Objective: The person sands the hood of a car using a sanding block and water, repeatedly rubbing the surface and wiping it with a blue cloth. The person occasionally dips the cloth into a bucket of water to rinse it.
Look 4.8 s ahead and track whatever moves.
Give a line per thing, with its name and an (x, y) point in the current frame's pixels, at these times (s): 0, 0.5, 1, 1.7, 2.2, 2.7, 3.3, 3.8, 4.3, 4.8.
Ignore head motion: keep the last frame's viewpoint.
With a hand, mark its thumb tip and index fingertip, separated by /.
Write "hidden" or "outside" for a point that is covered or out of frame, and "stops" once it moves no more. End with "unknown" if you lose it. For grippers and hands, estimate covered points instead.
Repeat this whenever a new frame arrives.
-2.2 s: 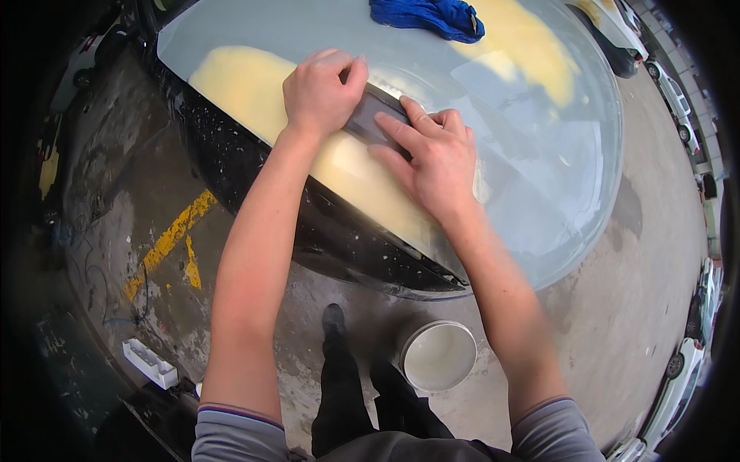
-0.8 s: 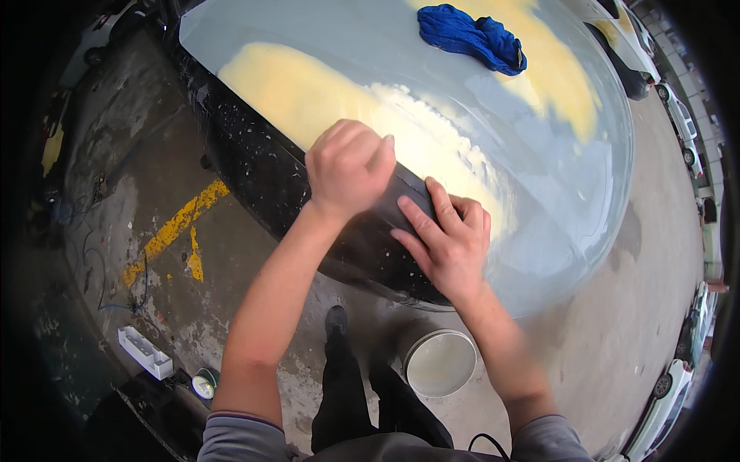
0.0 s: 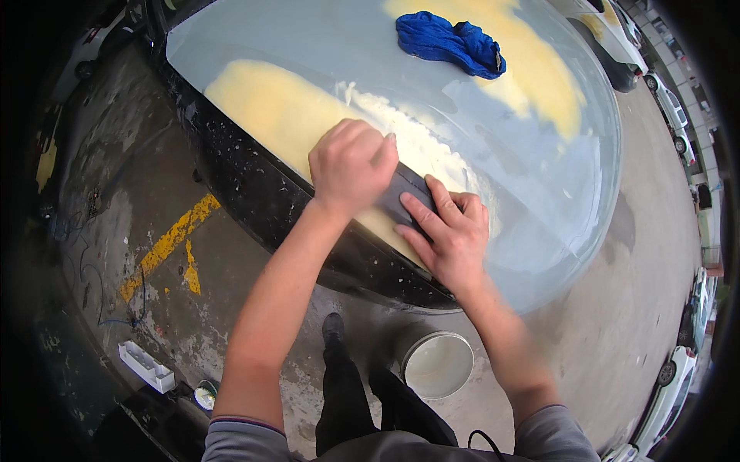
dark rectangular sanding block: (404, 194) (370, 128) (356, 161) (348, 133) (386, 226) (386, 236) (387, 188) (393, 249) (374, 163) (332, 114)
left hand: (387, 141)/(371, 157) (352, 89)/(338, 106) (343, 109)/(328, 124) (336, 87)/(321, 102) (360, 149)/(349, 160) (372, 169)/(360, 184) (369, 131)/(355, 148) (379, 181)/(365, 195) (357, 110)/(344, 127) (319, 76)/(307, 94)
right hand: (400, 233)/(404, 199) (374, 181)/(373, 149) (359, 199)/(355, 167) (361, 179)/(354, 149) (380, 237)/(376, 210) (388, 255)/(386, 227) (392, 232)/(389, 202) (393, 267)/(391, 239) (376, 204)/(376, 171) (343, 165)/(339, 132)

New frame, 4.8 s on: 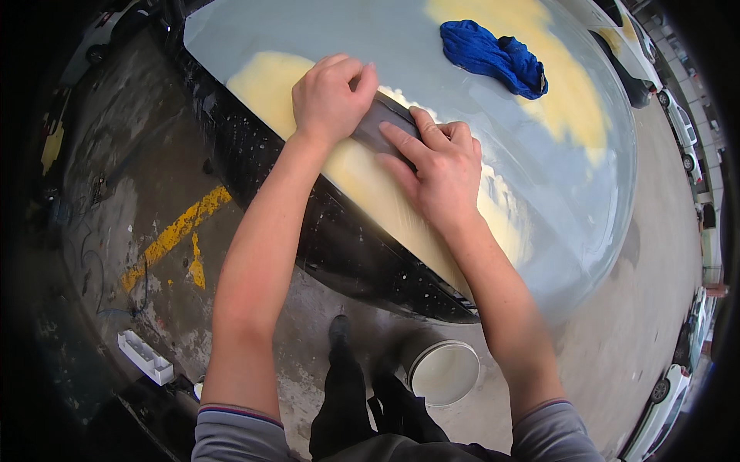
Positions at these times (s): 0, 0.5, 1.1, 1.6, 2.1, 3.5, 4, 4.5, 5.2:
dark rectangular sanding block: (384, 124) (379, 182) (323, 85) (304, 81) (307, 139) (306, 71) (288, 76) (298, 141) (303, 100)
left hand: (371, 81)/(357, 98) (358, 111)/(344, 129) (313, 55)/(302, 69) (297, 47)/(286, 64) (293, 79)/(282, 96) (301, 42)/(289, 59) (284, 41)/(276, 54) (290, 79)/(277, 96) (295, 55)/(283, 72)
right hand: (390, 179)/(391, 145) (375, 205)/(375, 168) (328, 134)/(324, 101) (314, 118)/(309, 86) (311, 164)/(302, 127) (312, 114)/(310, 86) (295, 107)/(294, 78) (308, 164)/(302, 129) (306, 132)/(304, 98)

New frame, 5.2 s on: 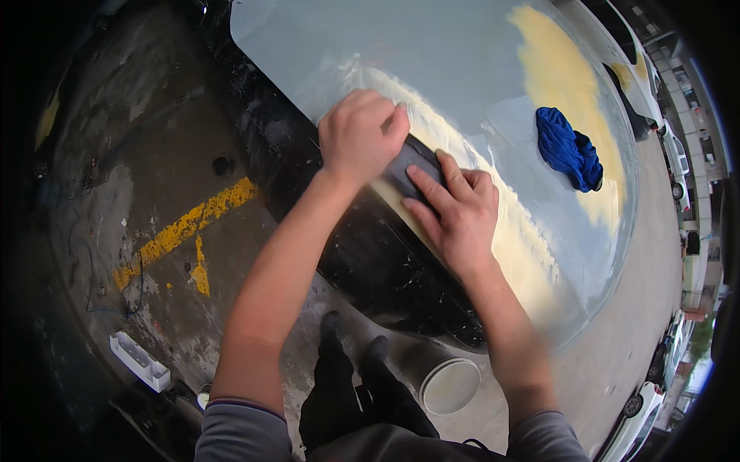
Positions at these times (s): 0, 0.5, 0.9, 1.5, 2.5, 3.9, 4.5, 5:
dark rectangular sanding block: (410, 166) (425, 220) (427, 217) (434, 151) (492, 281) (526, 248) (520, 306) (510, 250)
left hand: (403, 105)/(385, 122) (415, 151)/(401, 165) (416, 147)/(402, 161) (430, 113)/(413, 127) (490, 227)/(479, 241) (525, 198)/(511, 214) (524, 260)/(516, 271) (513, 202)/(497, 212)
right hand: (408, 201)/(413, 165) (418, 247)/(425, 212) (424, 247)/(427, 213) (436, 209)/(442, 176) (481, 303)/(493, 279) (517, 275)/(531, 250) (505, 324)/(518, 306) (498, 284)/(512, 261)

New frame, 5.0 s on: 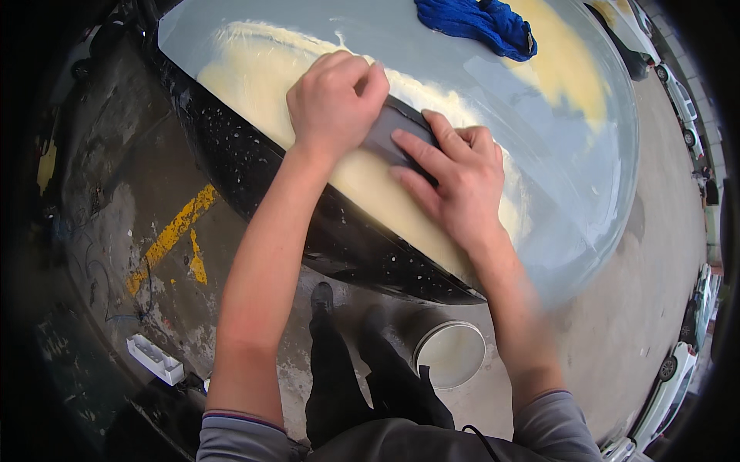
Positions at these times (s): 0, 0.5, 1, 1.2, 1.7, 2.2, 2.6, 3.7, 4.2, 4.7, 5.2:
dark rectangular sanding block: (397, 133) (397, 152) (400, 228) (377, 103) (463, 343) (469, 460) (483, 419) (394, 456) (469, 431) (543, 247) (551, 265)
blue cloth: (478, 23) (478, 23) (478, 23) (478, 23) (487, 29) (546, 224) (370, 77) (475, 229) (580, 221) (566, 125) (566, 125)
left hand: (378, 75)/(364, 93) (378, 93)/(367, 111) (380, 140)/(368, 157) (354, 54)/(340, 73) (476, 15)/outside (543, 255)/(564, 239) (381, 92)/(389, 75) (451, 222)/(472, 215) (567, 226)/(582, 210) (463, 184)/(473, 120) (425, 238)/(444, 178)
right hand: (401, 183)/(403, 145) (406, 199)/(406, 161) (399, 250)/(401, 215) (381, 160)/(380, 126) (457, 386)/(479, 365) (472, 455)/(472, 457) (476, 429)/(485, 424) (389, 459)/(396, 457) (470, 442)/(470, 432) (555, 279)/(538, 251) (561, 291)/(551, 258)

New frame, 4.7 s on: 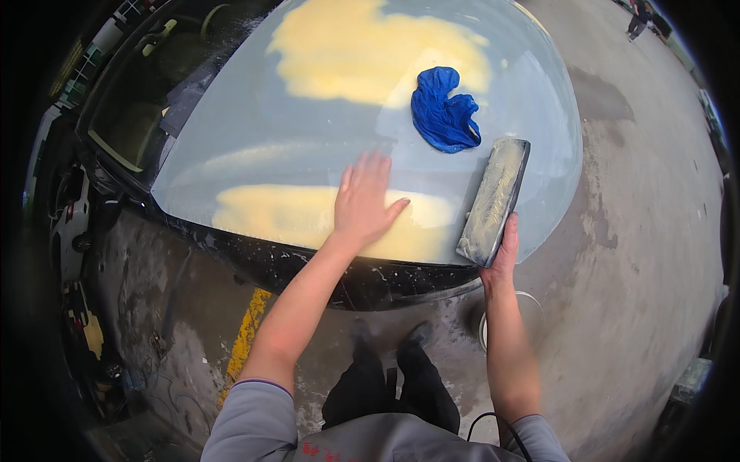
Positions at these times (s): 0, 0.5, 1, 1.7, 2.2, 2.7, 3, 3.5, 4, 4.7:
dark rectangular sanding block: (494, 202) (509, 210) (524, 211) (535, 215) (519, 214) (517, 216) (515, 216) (519, 216) (396, 232) (370, 238)
blue cloth: (445, 111) (445, 111) (445, 111) (445, 111) (445, 111) (445, 111) (445, 111) (445, 111) (348, 128) (280, 149)
left hand: (402, 201)/(382, 158) (401, 249)/(387, 206) (417, 227)/(410, 181) (218, 204)/(203, 184) (327, 225)/(315, 185) (422, 242)/(414, 198) (463, 250)/(460, 207) (456, 169)/(451, 128) (338, 150)/(331, 124) (287, 161)/(281, 140)
right hand: (516, 218)/(495, 206) (527, 223)/(508, 204) (536, 225)/(525, 204) (550, 230)/(535, 208) (538, 228)/(519, 205) (536, 231)/(514, 206) (536, 233)/(510, 205) (531, 231)/(514, 212) (409, 260)/(384, 234) (354, 250)/(337, 228)

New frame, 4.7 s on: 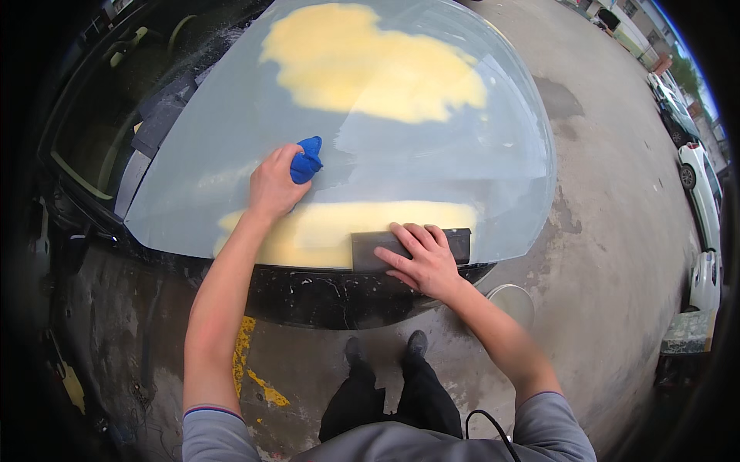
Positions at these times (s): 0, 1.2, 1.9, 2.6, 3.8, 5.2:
dark rectangular sanding block: (410, 249) (413, 206) (417, 209) (415, 214) (443, 237) (443, 221)
blue cloth: (304, 161) (274, 197) (266, 198) stops
left hand: (308, 175)/(302, 151) (292, 201)/(255, 190) (283, 201)/(245, 195) stops
right hand: (392, 264)/(378, 243) (397, 235)/(383, 207) (402, 238)/(391, 213) (404, 239)/(390, 219) (427, 260)/(411, 236) (433, 248)/(420, 225)

